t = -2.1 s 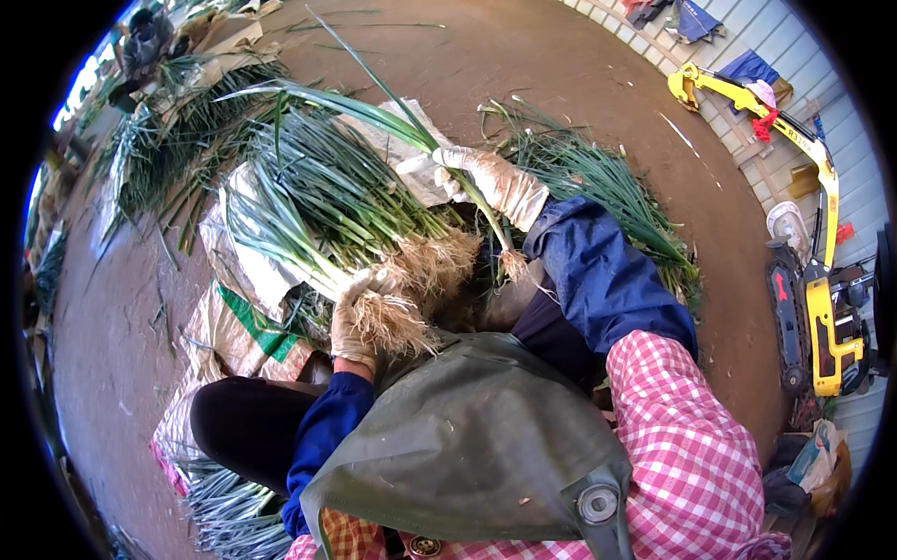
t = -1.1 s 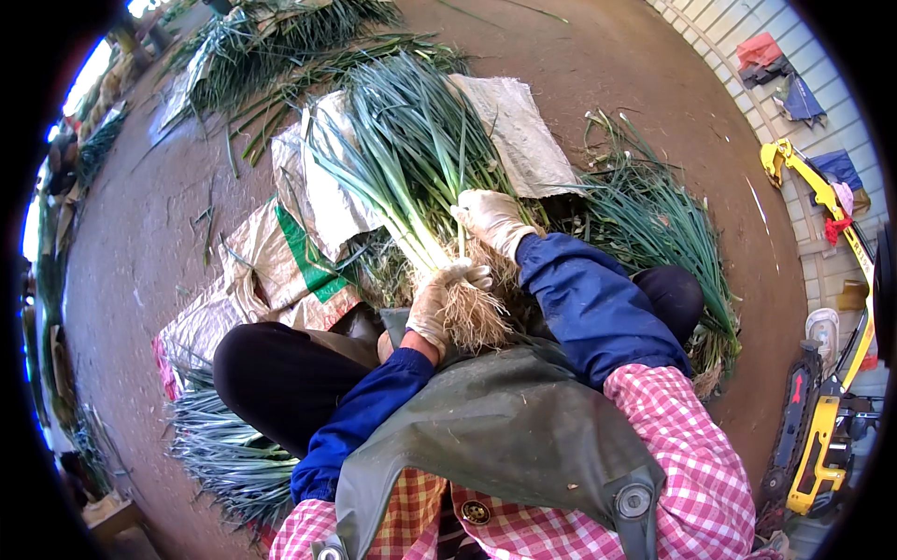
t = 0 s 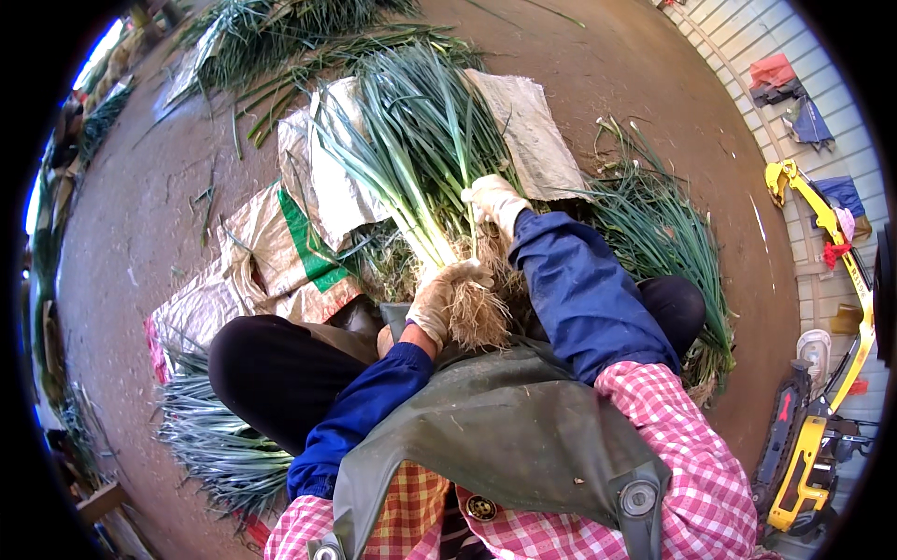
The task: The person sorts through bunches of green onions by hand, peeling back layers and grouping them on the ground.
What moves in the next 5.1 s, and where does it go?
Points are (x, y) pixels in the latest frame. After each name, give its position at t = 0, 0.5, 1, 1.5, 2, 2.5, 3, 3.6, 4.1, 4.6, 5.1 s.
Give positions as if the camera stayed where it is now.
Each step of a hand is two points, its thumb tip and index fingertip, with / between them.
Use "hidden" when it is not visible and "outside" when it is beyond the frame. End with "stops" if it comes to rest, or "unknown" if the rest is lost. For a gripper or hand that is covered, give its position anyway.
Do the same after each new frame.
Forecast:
large bunch of peeled green onions: (406, 213) (400, 213) (381, 220) (383, 218) (386, 215) (399, 216) (415, 220) (401, 207) (393, 210) (400, 213) (391, 214)
single green onion: (464, 175) (455, 182) (477, 189) (460, 200) (466, 198) (468, 200) (468, 201) (448, 183) (420, 186) hidden hidden
left hand: (463, 266)/(475, 269) (456, 262)/(465, 267) (444, 257)/(450, 257) (440, 253)/(446, 253) (435, 247)/(447, 243) (443, 254)/(453, 255) (452, 257)/(466, 257) (448, 247)/(461, 239) (444, 246)/(452, 246) (448, 249)/(452, 249) (430, 245)/(439, 245)
right hand: (455, 195)/(464, 205) (461, 189)/(471, 190) (479, 190)/(472, 202) (449, 269)/(454, 276) (553, 316)/(554, 305) (448, 249)/(448, 254) (478, 299)/(471, 292) (495, 207)/(502, 195) (487, 196)/(480, 204) (447, 223)/(450, 230) (470, 215)/(473, 225)

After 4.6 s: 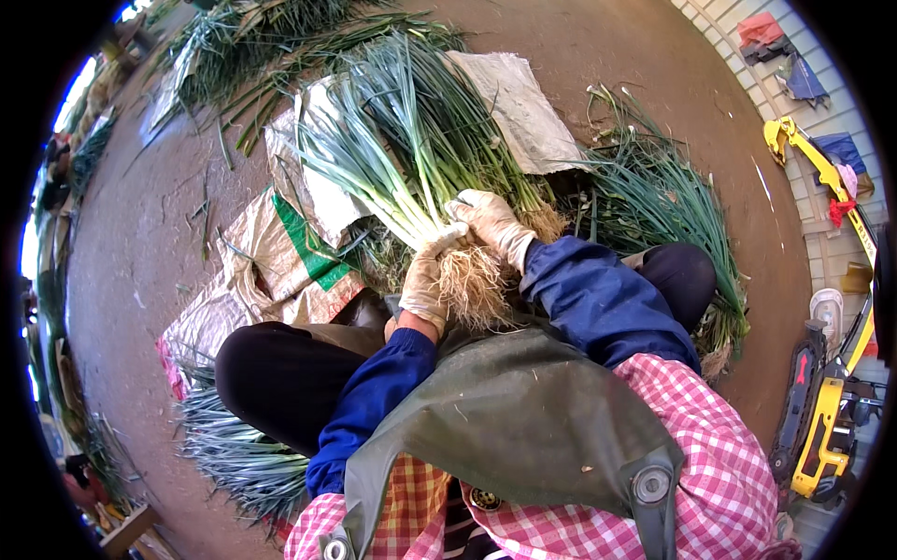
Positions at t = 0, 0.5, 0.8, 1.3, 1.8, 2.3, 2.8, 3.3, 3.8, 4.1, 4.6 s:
large bunch of peeled green onions: (401, 199) (392, 201) (383, 204) (390, 208) (385, 213) (395, 208) (405, 208) stops
left hand: (453, 231)/(457, 230) (434, 229)/(443, 228) (436, 232)/(446, 228) (435, 243)/(445, 239) (437, 245)/(447, 240) (435, 246)/(447, 246) (447, 258)/(458, 251) (448, 257)/(458, 252) (454, 252)/(466, 246) (443, 249)/(458, 239) (435, 241)/(458, 234)
right hand: (451, 205)/(455, 212) (474, 195)/(478, 204) (469, 168)/(487, 170) (447, 191)/(446, 207) (688, 186)/(684, 195) (472, 222)/(473, 231) (462, 263)/(463, 258) (496, 183)/(509, 168) (443, 192)/(443, 200) (441, 182)/(458, 191) (460, 254)/(460, 261)

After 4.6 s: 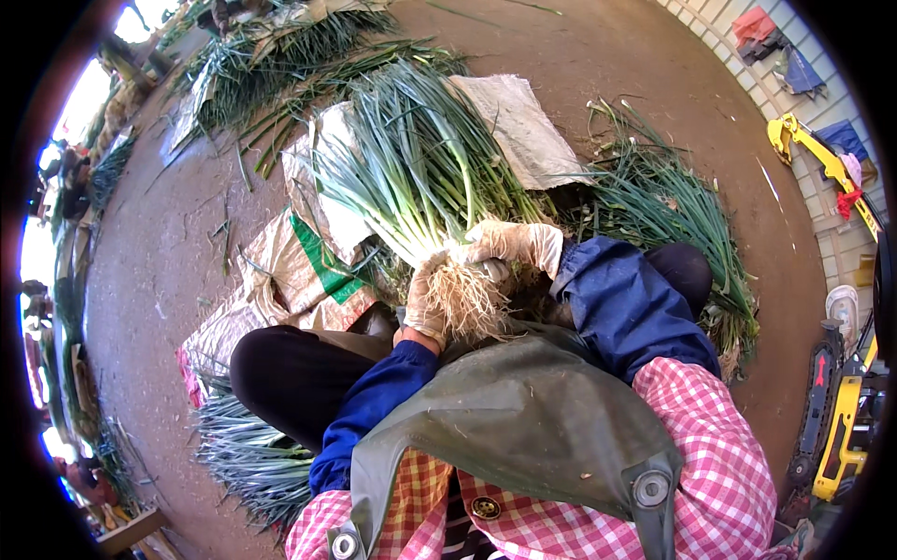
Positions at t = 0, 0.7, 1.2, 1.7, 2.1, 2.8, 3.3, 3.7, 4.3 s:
large bunch of peeled green onions: (408, 220) (405, 216) (405, 221) (409, 217) (403, 218) (400, 214) (391, 215) (396, 214) (377, 226)
green onion leaf: hidden hidden hidden hidden hidden (469, 214) (513, 162) hidden hidden
left hand: (435, 254)/(456, 247) (434, 253)/(454, 249) (447, 251)/(464, 246) (447, 251)/(461, 242) (440, 246)/(453, 233) (439, 245)/(449, 238) (431, 240)/(441, 232) (436, 253)/(449, 244) (426, 275)/(443, 265)
right hand: (456, 263)/(458, 270) (446, 242)/(445, 251) (457, 269)/(456, 264) (473, 252)/(457, 247) (489, 184)/(492, 195) (463, 244)/(456, 237) (581, 236)/(576, 243) (664, 202)/(668, 203) (477, 205)/(461, 212)

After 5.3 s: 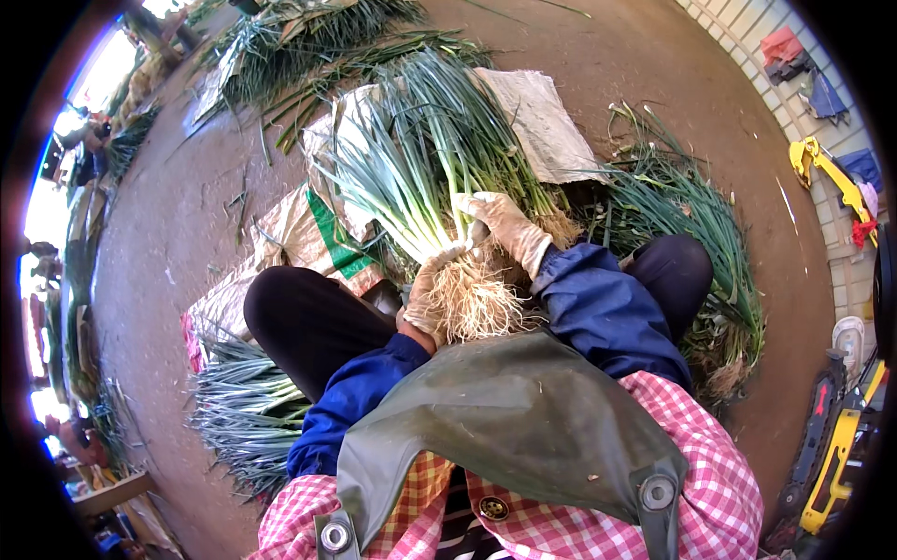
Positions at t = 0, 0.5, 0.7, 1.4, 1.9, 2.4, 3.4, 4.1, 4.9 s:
large bunch of peeled green onions: (416, 214) (408, 212) (420, 211) (416, 214) (417, 206) (411, 207) (409, 192) (405, 60) outside
green onion leaf: (460, 179) (613, 159) hidden hidden hidden hidden hidden hidden hidden
left hand: (456, 249)/(473, 244) (450, 245)/(463, 243) (465, 244)/(476, 239) (468, 248)/(477, 248) (458, 239)/(469, 238) (443, 232)/(462, 227) (424, 270)/(439, 256) (150, 136)/(147, 132) unknown
right hand: (467, 199)/(460, 207) (650, 202)/(640, 207) (748, 242)/(756, 238) (454, 213)/(468, 218) (527, 262)/(536, 252) (468, 256)/(473, 256) (430, 170)/(417, 183) (650, 59)/(635, 48) (641, 129)/(644, 135)

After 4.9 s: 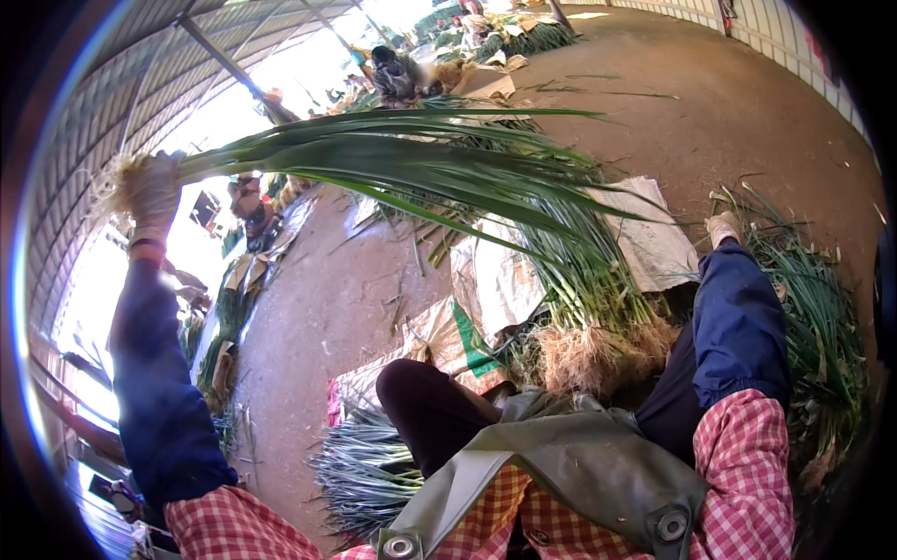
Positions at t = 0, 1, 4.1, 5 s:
large bunch of peeled green onions: (343, 148) (369, 157) hidden (395, 481)
left hand: (175, 156)/(166, 162) (209, 121)/(207, 125) unknown
right hand: (715, 217)/(720, 222) (454, 152)/(455, 163) (644, 244)/(648, 249) (600, 290)/(608, 294)

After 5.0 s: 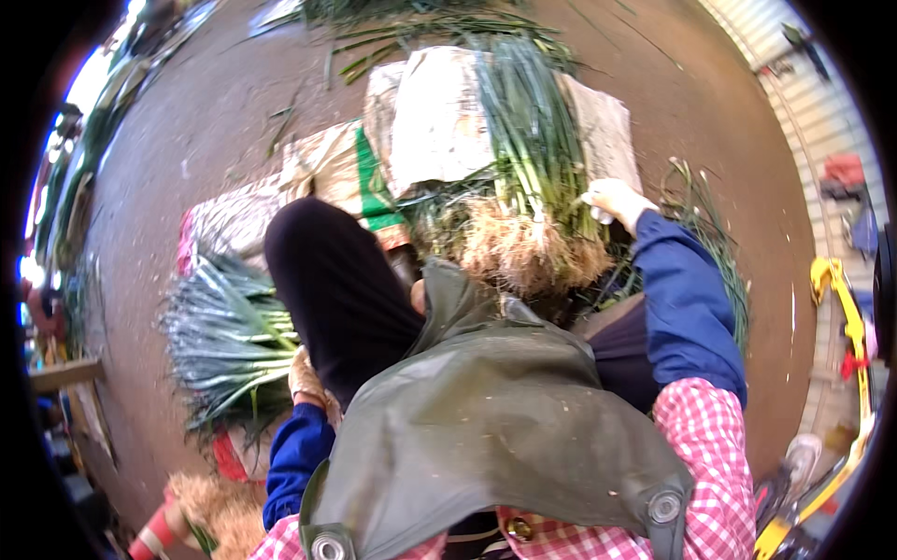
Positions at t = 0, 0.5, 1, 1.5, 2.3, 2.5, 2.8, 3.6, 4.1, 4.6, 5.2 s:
large bunch of peeled green onions: (259, 350) (248, 337) stops
small bunch of green onions: hidden (528, 161) (529, 166) (493, 182) (485, 173) (484, 171) (482, 174) (495, 171) (507, 174) (494, 180) (490, 182)
single green onion: hidden hidden hidden hidden (555, 154) (499, 150) (498, 156) (513, 165) (534, 172) (513, 176) (512, 183)
left hand: (289, 357)/(303, 350) (287, 354)/(301, 355) (191, 280)/(198, 259) (505, 222)/(512, 222) (509, 220)/(525, 229) (514, 230)/(523, 237) (510, 222)/(520, 230) (532, 219)/(541, 227) (505, 215)/(519, 226) (491, 200)/(513, 207) (511, 208)/(529, 221)
right hand: (575, 192)/(579, 200) (552, 199)/(558, 203) (546, 188)/(547, 191) (521, 207)/(515, 211) (572, 184)/(573, 188) (515, 182)/(519, 183) (513, 190)/(517, 194) (533, 183)/(505, 178) (516, 225)/(520, 226) (602, 251)/(597, 258) (542, 248)/(536, 251)

